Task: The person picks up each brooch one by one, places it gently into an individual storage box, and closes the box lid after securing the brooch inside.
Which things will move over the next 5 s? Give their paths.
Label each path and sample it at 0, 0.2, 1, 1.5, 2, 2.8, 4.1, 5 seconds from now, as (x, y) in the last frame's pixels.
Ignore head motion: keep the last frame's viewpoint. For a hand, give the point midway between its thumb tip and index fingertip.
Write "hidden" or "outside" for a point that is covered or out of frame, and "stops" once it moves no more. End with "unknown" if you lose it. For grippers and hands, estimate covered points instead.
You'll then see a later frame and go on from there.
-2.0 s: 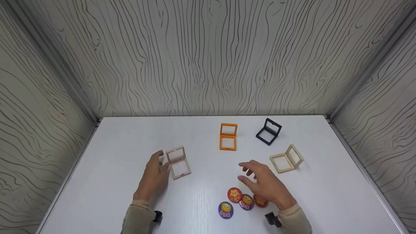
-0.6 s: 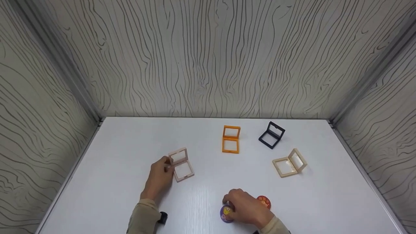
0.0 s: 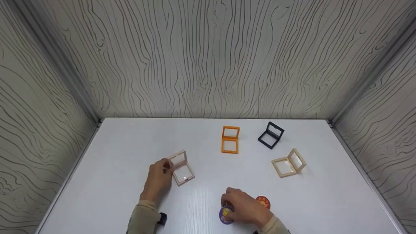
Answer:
pale pink hinged display box: (181, 168) (182, 170) (191, 180) (196, 187) (199, 192) (204, 198) (205, 199) (209, 200)
round purple brooch with yellow cartoon: (227, 215) (227, 216) (224, 215) (223, 212) (218, 207) (209, 203) stops
left hand: (179, 172) (180, 173) (189, 182) (193, 187) (195, 193) (201, 198) (201, 199) (209, 207)
right hand: (229, 218) (227, 218) (227, 214) (227, 210) (224, 206) (216, 203) (218, 201) (220, 187)

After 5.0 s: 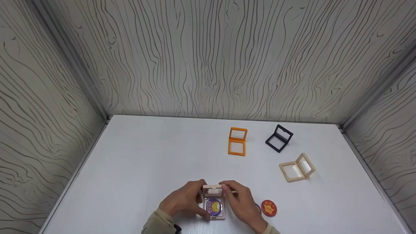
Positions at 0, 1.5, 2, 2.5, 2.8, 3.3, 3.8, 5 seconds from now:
pale pink hinged display box: (214, 202) (208, 201) (207, 200) (207, 200) (207, 200) (208, 200) (208, 200) (201, 197)
round purple brooch with yellow cartoon: (214, 207) (208, 202) (207, 200) (207, 201) (207, 201) (208, 201) (208, 201) (200, 197)
left hand: (214, 209) (208, 207) (210, 206) (209, 208) (209, 208) (209, 209) (208, 209) (202, 205)
right hand: (226, 189) (217, 206) (217, 210) (217, 213) (218, 215) (218, 215) (218, 216) (230, 201)

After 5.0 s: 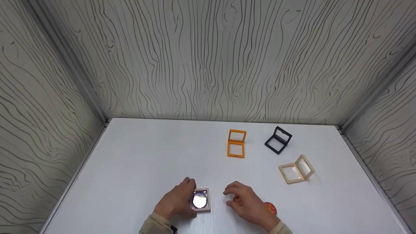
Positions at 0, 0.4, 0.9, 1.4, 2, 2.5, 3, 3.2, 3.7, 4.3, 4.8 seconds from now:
orange hinged display box: (236, 144) (236, 144) (236, 144) (236, 144) (236, 143) (238, 145) (239, 147) (240, 147) (237, 151) (234, 153) (232, 162)
left hand: (202, 208) (210, 189) (228, 160) (231, 149) (235, 150) (236, 148) (236, 150) (236, 151) (234, 152) (232, 155) (230, 163)
right hand: (230, 204) (240, 201) (239, 207) stops

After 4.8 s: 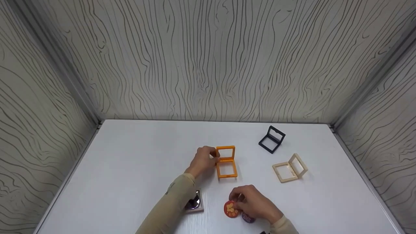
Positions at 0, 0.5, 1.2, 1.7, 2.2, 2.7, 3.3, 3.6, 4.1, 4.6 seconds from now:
orange hinged display box: (226, 162) (223, 172) (222, 183) (221, 192) (221, 194) (219, 195) stops
round red brooch with yellow star: (231, 209) (231, 209) (230, 205) (228, 204) (225, 202) (221, 200) stops
left hand: (225, 163) (222, 173) unknown
right hand: (236, 209) (235, 208) (235, 205) (235, 204) (232, 201) (229, 200) (229, 202) (232, 199) (232, 184) (231, 185)

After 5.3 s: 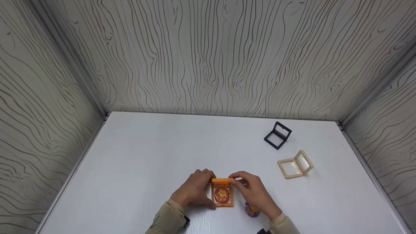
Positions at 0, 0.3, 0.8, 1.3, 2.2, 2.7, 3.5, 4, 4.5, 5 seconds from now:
left hand: (222, 199) (221, 199) (221, 199) (221, 198) (222, 199) (221, 199) (221, 199) (221, 200) (229, 197) (251, 197)
right hand: (235, 184) (234, 188) (232, 202) (231, 204) (231, 207) (231, 206) (230, 206) (231, 200) (267, 186) (304, 185)

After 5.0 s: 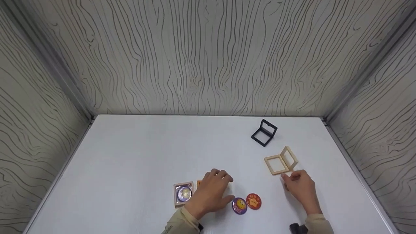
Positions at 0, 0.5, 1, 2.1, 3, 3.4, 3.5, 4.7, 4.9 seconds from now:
beige hinged display box: (281, 162) (281, 162) (281, 163) (276, 179) (274, 186) (273, 186) (274, 187) (266, 191) (266, 192)
round red brooch with yellow star: (254, 201) (255, 201) (255, 202) (256, 205) (263, 196) (265, 193) (267, 192) (264, 196) (265, 197)
left hand: (238, 194) (260, 200) (263, 205) (262, 205) (267, 196) (269, 192) (270, 192) (261, 195) (261, 196)
right hand: (290, 180) (293, 174) (293, 174) (288, 181) (284, 188) (284, 188) (284, 189) (277, 192) (276, 192)

